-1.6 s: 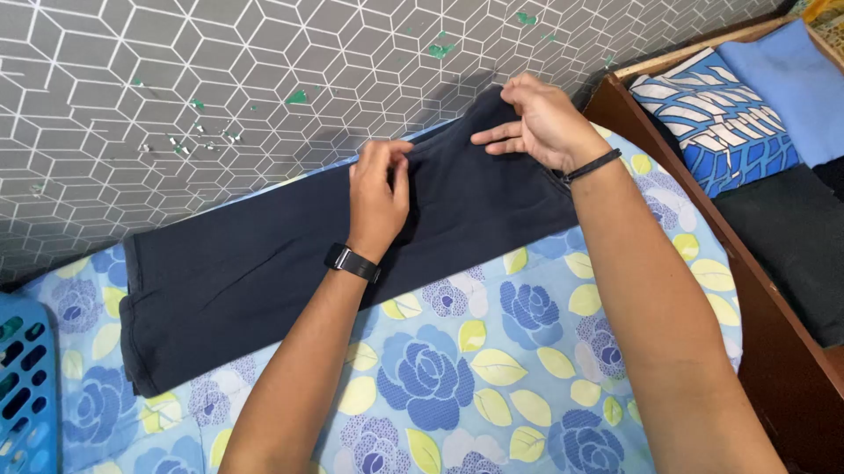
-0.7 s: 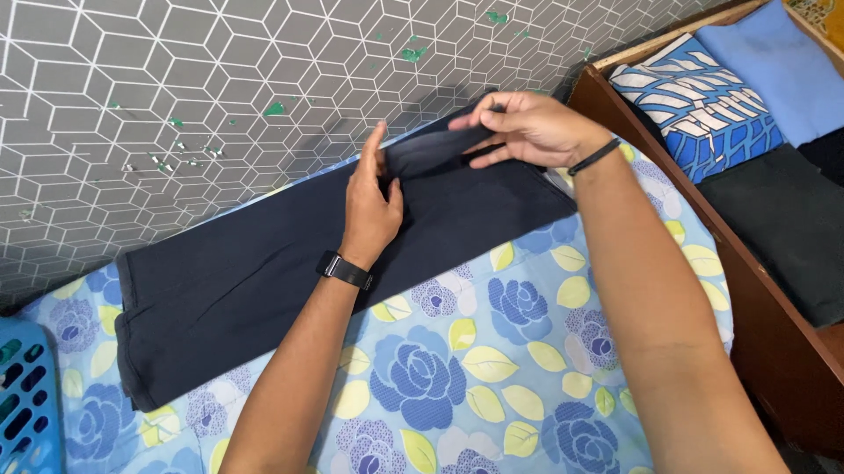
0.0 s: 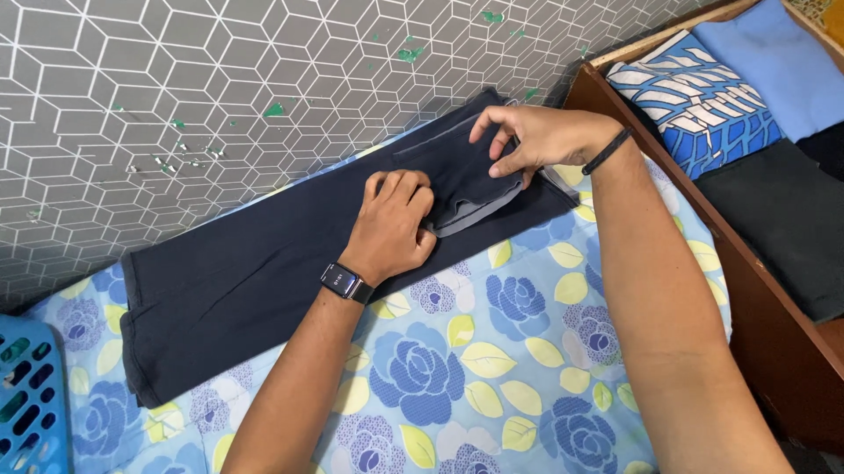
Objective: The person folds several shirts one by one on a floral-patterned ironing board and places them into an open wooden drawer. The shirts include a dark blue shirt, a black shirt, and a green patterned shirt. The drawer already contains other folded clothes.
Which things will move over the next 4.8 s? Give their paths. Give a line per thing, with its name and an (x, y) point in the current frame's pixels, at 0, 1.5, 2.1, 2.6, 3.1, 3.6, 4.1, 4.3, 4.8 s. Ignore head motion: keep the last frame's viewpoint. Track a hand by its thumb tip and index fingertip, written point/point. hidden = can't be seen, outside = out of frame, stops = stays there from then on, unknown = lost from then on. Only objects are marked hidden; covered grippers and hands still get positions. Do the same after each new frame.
dark navy blue shirt: (330, 244) (335, 245) (335, 245) (341, 245) (334, 242) (316, 253) (440, 191) (443, 195) (427, 198)
left hand: (422, 228)/(421, 215) (463, 236)/(471, 214) (292, 290)/(283, 247) (159, 303)/(123, 324) (162, 295)/(140, 308) (192, 308)/(165, 247) (306, 291)/(309, 262) (378, 300)/(364, 259) (375, 272)/(357, 243)
right hand: (494, 173)/(474, 135) (439, 167)/(444, 137) (430, 184)/(434, 140) (427, 189)/(432, 146) (226, 292)/(226, 266) (225, 252)/(217, 247) (506, 112)/(498, 102) (511, 147)/(523, 113) (508, 136)/(522, 129)

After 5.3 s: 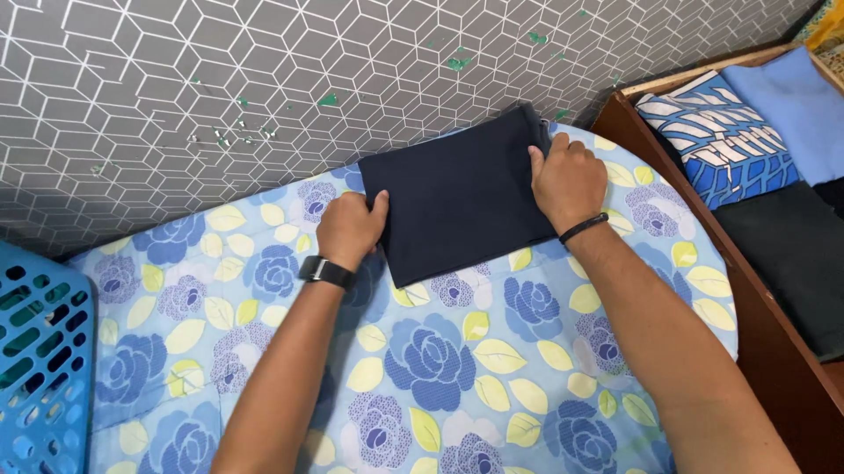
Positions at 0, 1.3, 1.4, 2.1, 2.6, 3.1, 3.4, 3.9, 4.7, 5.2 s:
dark navy blue shirt: (459, 198) (391, 276) (391, 272) (373, 269) (373, 269) (373, 269) (373, 269) (373, 269) (390, 286) (456, 257)
left hand: (387, 196)/(372, 225) (301, 228)/(296, 230) (297, 228)/(285, 230) (415, 313)/(411, 253) (413, 318)/(408, 262) (396, 328)/(398, 270) (392, 332)/(392, 276) (388, 326)/(379, 269) (321, 275)/(316, 293) (476, 217)/(462, 229)
right hand: (530, 148)/(558, 154) (406, 277)/(401, 229) (409, 272)/(420, 217) (410, 270)/(413, 220) (376, 316)/(369, 255) (447, 266)/(467, 210) (484, 209)/(504, 197) (445, 211)/(458, 194) (432, 186)/(410, 206) (466, 174)/(444, 223)

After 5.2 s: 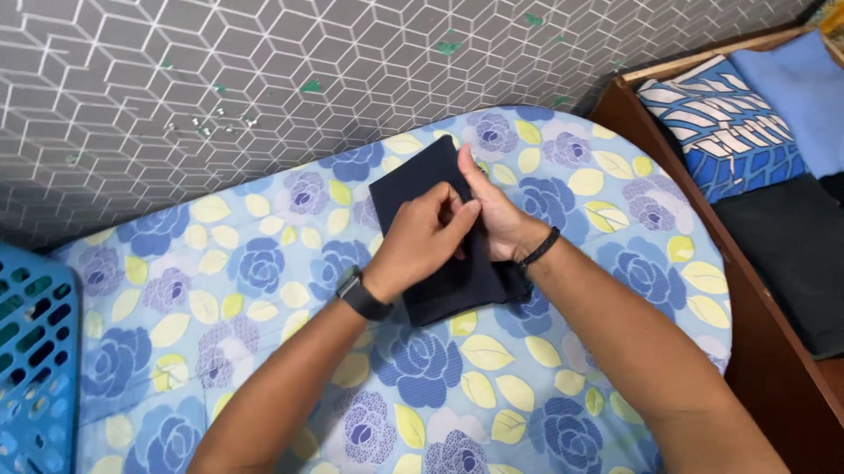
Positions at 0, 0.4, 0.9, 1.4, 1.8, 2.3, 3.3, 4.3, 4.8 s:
dark navy blue shirt: (448, 250) (462, 239) (454, 247) (431, 257) (549, 192) outside outside outside outside
left hand: (473, 208)/(458, 220) (461, 280)/(451, 222) (439, 268)/(441, 230) (412, 203)/(405, 186) (471, 169)/(459, 148) (625, 256)/(624, 241) (636, 264)/(642, 239) stops
right hand: (465, 162)/(441, 213) (439, 193)/(451, 163) (442, 194)/(448, 165) (431, 208)/(458, 152) (575, 213)/(542, 203) outside outside outside outside

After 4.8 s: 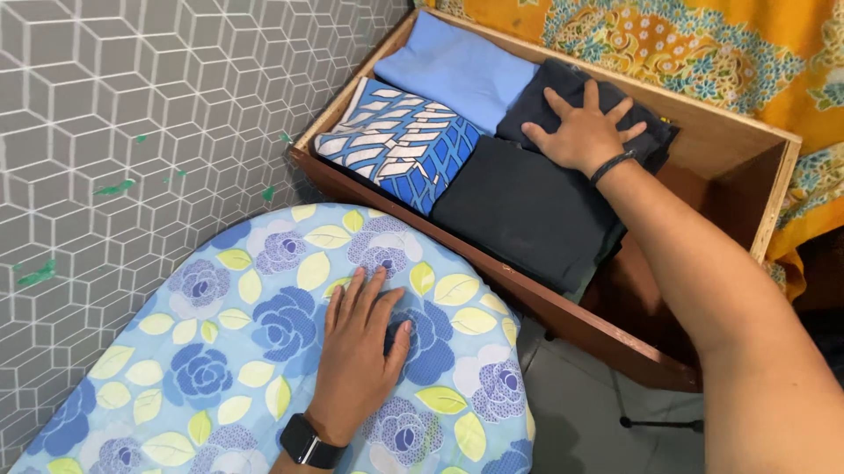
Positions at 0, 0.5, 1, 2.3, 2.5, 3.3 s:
left hand: (406, 324)/(403, 294) outside/(128, 456) outside unknown
right hand: (523, 126)/(546, 92) (508, 111)/(536, 70) outside outside outside outside

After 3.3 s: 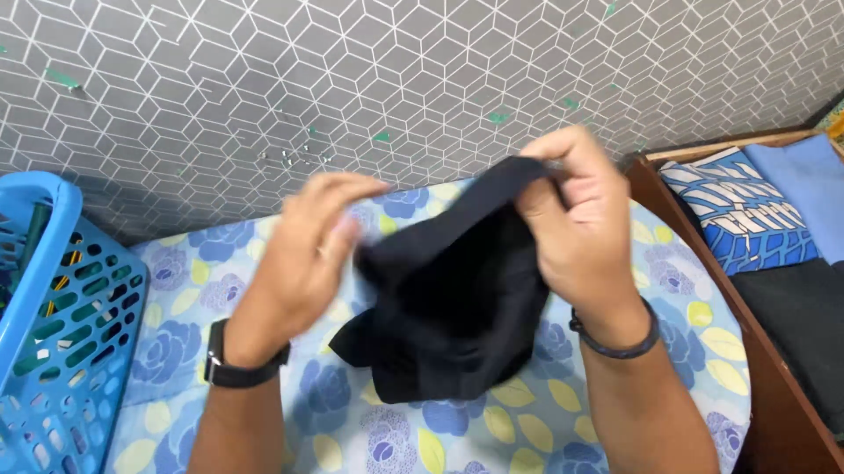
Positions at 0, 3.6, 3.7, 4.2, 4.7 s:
black T-shirt with white label: (455, 296) (440, 373) (431, 369) (426, 389) (431, 401)
left hand: (351, 219)/(385, 191) (129, 267)/(125, 251) (151, 258)/(147, 243) (216, 403)/(176, 429) outside

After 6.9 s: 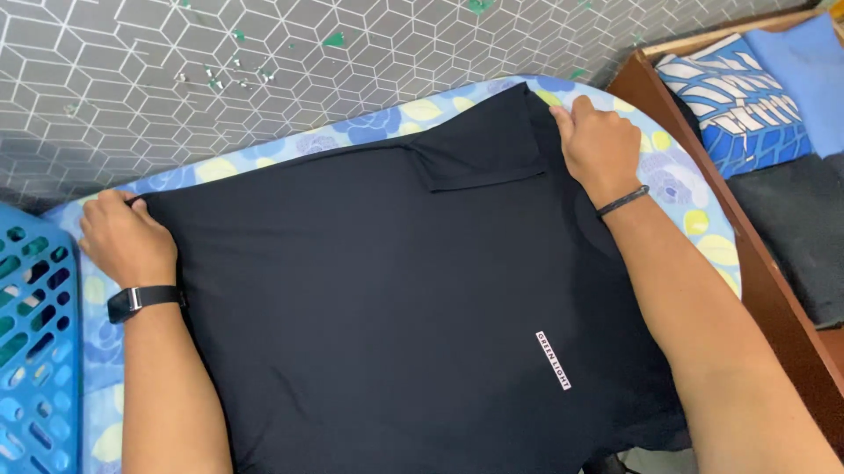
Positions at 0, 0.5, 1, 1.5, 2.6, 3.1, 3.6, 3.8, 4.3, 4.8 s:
black T-shirt with white label: (422, 303) (424, 313) (403, 307) (409, 313) (419, 293) (414, 298) (433, 343) (434, 341) (435, 326) (432, 318)
left hand: (138, 208)/(129, 200) (146, 214)/(134, 203) (122, 191)/(115, 190) (141, 239)/(104, 248) (256, 189)/(255, 178) (190, 217)/(191, 203) (171, 345)/(174, 320) (226, 375)/(205, 316) (277, 245)/(270, 241) (240, 260)/(221, 271)
right hand: (555, 110)/(583, 123) (527, 123)/(509, 111) (529, 67)/(535, 67) (530, 95)/(549, 95) (503, 94)/(519, 90) (544, 66)/(553, 71) (615, 234)/(603, 216) (625, 262)/(601, 243) (578, 154)/(596, 136) (586, 151)/(585, 150)

